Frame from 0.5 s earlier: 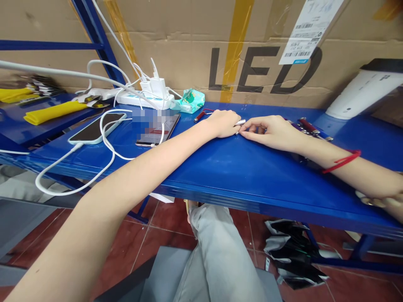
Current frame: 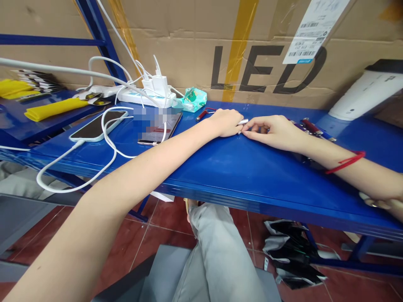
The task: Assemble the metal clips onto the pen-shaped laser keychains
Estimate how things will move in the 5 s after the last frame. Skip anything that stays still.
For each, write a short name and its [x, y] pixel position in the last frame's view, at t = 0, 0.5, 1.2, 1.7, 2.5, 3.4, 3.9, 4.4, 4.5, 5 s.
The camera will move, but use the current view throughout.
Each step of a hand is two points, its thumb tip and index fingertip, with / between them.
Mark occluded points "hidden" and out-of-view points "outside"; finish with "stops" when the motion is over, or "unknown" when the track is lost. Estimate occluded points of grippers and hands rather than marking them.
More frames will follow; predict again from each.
silver pen-shaped laser keychain: [243, 122] [243, 122] [242, 121] [239, 117] [236, 113] [231, 102] [226, 99] [220, 96] [219, 95] [235, 120]
small metal end cap: [240, 133] [240, 133] [240, 132] [239, 132] [239, 132] [239, 132] [239, 132] [243, 124] [244, 122] [250, 112]
left hand: [244, 126]/[238, 126] [244, 126]/[239, 127] [245, 126]/[239, 125] [245, 117]/[236, 122] [244, 108]/[228, 121] [246, 93]/[241, 106] unknown
right hand: [244, 134]/[243, 133] [244, 133]/[243, 134] [244, 133]/[243, 133] [248, 128]/[247, 128] [255, 120]/[249, 122] [237, 136]/[225, 124] [209, 131]/[202, 114] [216, 125]/[211, 128] [229, 125]/[224, 128] [253, 114]/[248, 112]

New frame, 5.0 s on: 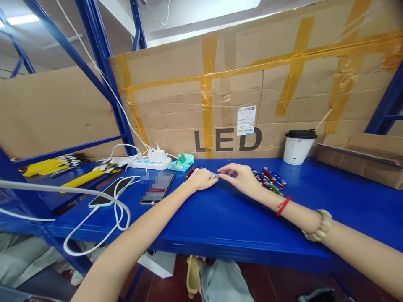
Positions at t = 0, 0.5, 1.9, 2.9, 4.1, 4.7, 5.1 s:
right hand: [220, 175]/[218, 173] [220, 179]/[214, 175] [219, 177]/[213, 168] [219, 180]/[222, 181] [235, 180]/[234, 181] [233, 181]/[232, 179] [225, 175]/[224, 176]

